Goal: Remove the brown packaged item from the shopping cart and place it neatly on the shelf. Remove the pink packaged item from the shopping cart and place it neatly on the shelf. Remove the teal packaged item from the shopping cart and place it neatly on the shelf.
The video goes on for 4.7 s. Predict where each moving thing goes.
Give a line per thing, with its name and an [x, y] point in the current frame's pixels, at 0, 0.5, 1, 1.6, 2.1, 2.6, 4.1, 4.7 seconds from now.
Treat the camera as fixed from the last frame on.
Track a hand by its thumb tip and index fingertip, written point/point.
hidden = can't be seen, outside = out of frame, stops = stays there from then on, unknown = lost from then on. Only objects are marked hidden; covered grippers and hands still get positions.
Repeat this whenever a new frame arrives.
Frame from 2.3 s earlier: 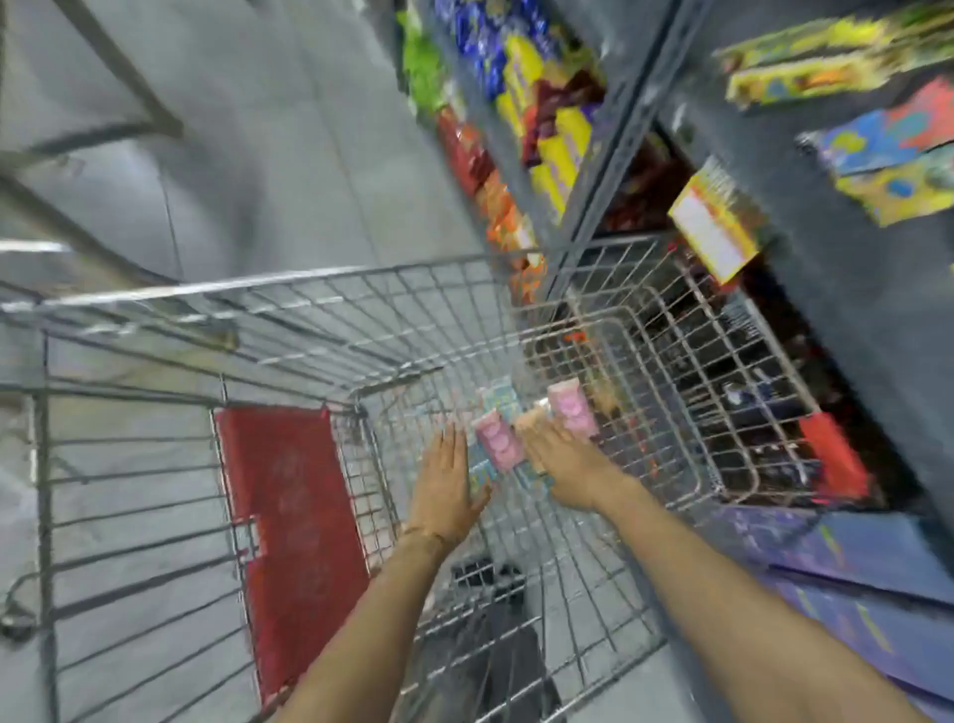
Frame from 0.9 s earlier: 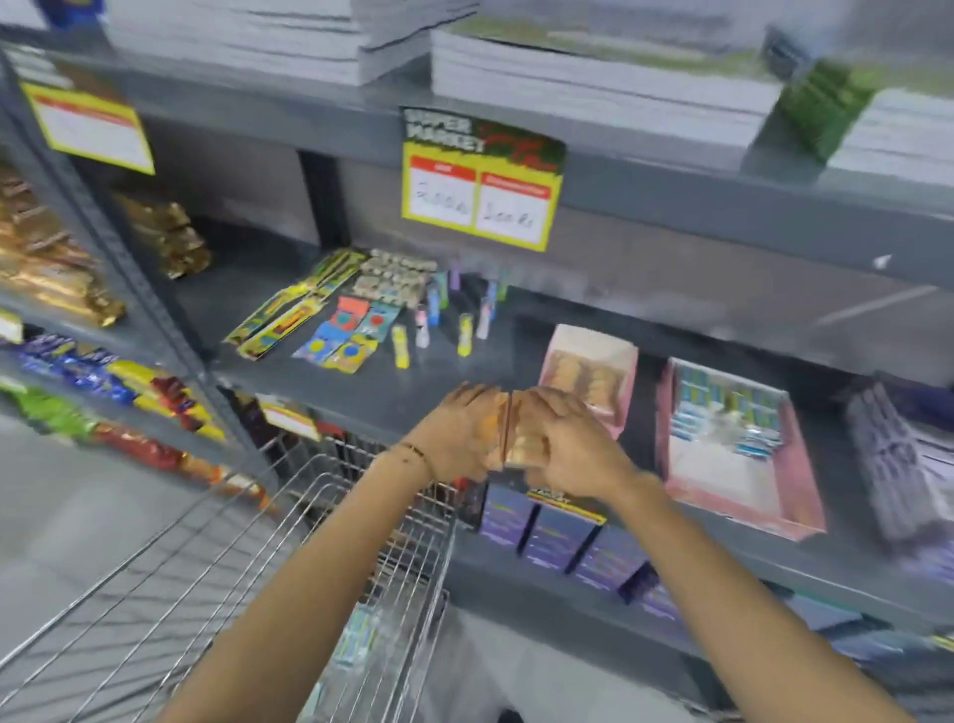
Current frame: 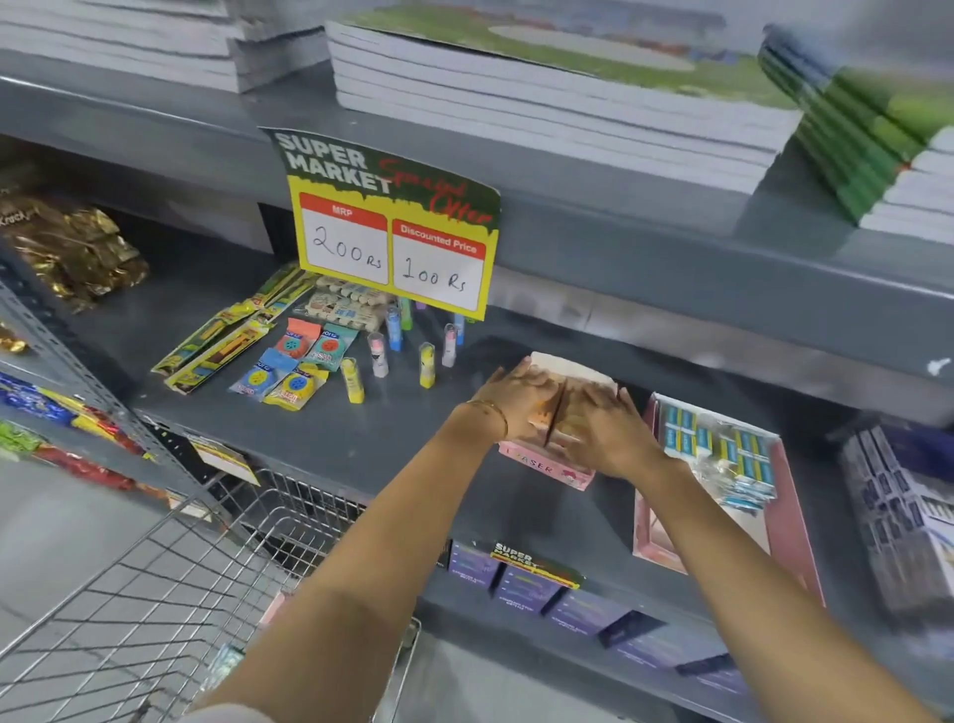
pink packet: outside outside outside [247, 710] [237, 680] [364, 469] hidden hidden
pink packet: [281, 620] [281, 620] [281, 620] [286, 631] [259, 624] [414, 460] hidden hidden
teal striped pack: [282, 640] [282, 640] [282, 640] [282, 640] [282, 640] [282, 640] [282, 640] [250, 660]
teal striped pack: hidden hidden hidden [267, 652] hidden hidden [234, 653] [269, 630]
left hand: [535, 424]/[554, 379] [520, 423]/[548, 381] [365, 506]/[342, 443] [265, 712]/[193, 695] [251, 692]/[200, 648] [373, 511]/[372, 446] [223, 681]/[160, 641] [254, 687]/[217, 650]
right hand: [553, 441]/[570, 384] [577, 456]/[588, 386] [392, 506]/[375, 443] [292, 638]/[256, 612] [278, 648]/[237, 582] [422, 502]/[420, 405] [261, 642]/[235, 602] [267, 661]/[291, 587]

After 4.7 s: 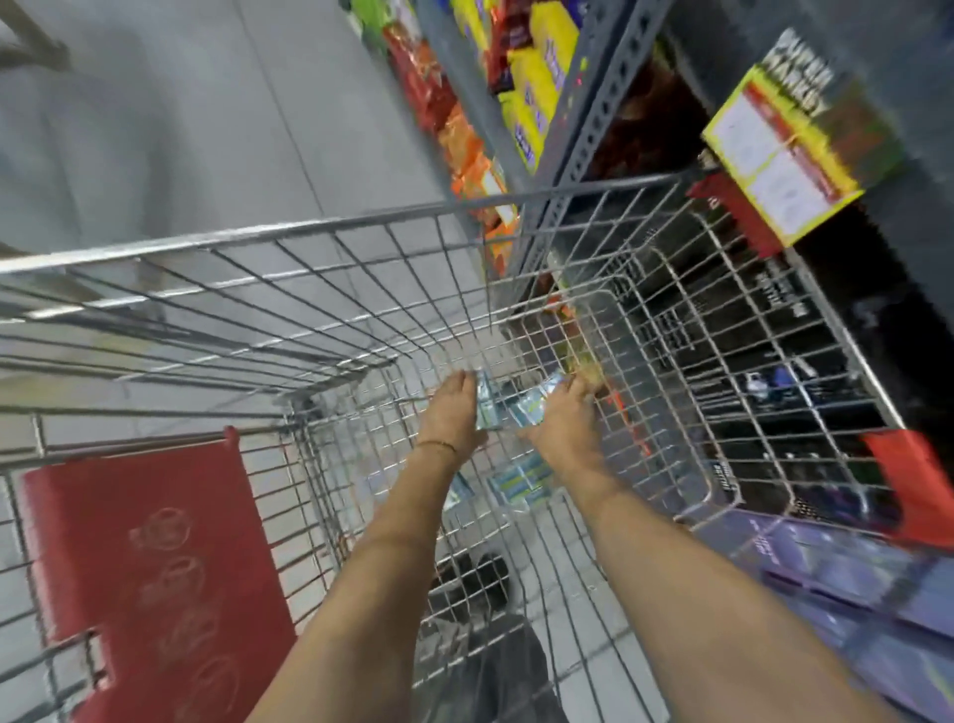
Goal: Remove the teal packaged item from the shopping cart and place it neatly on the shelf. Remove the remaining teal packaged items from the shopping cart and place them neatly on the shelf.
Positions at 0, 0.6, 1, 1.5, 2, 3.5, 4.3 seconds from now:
teal striped pack: [486, 400] [856, 451] hidden outside hidden hidden hidden
teal striped pack: [534, 400] outside hidden hidden hidden hidden hidden
teal striped pack: [456, 489] [456, 489] hidden hidden hidden [461, 470] outside
left hand: [487, 435]/[473, 369] [856, 533]/[935, 380] unknown
right hand: [512, 423]/[571, 374] outside unknown

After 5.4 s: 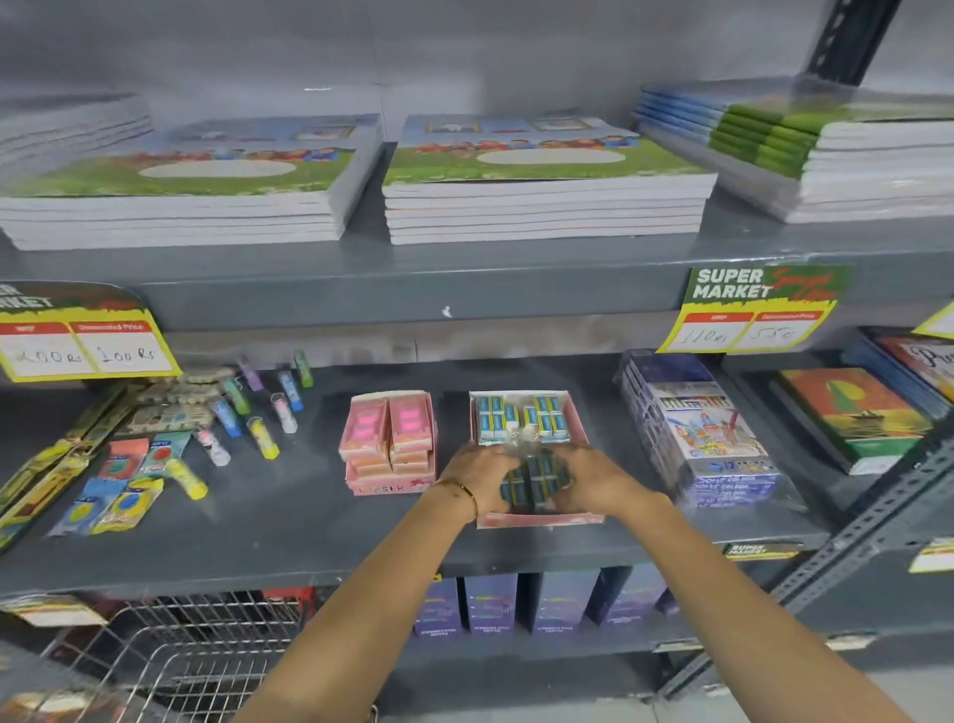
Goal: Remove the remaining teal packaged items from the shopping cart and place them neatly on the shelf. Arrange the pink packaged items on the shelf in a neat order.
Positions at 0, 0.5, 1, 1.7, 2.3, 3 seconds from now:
left hand: [502, 494]/[516, 459] [488, 478]/[515, 462] [422, 440]/[427, 405] [352, 441]/[360, 429] [368, 480]/[366, 441] [385, 493]/[394, 483]
right hand: [553, 498]/[543, 457] [561, 485]/[548, 469] [470, 448]/[457, 417] [420, 451]/[401, 431] [422, 459]/[407, 428] [423, 486]/[398, 468]

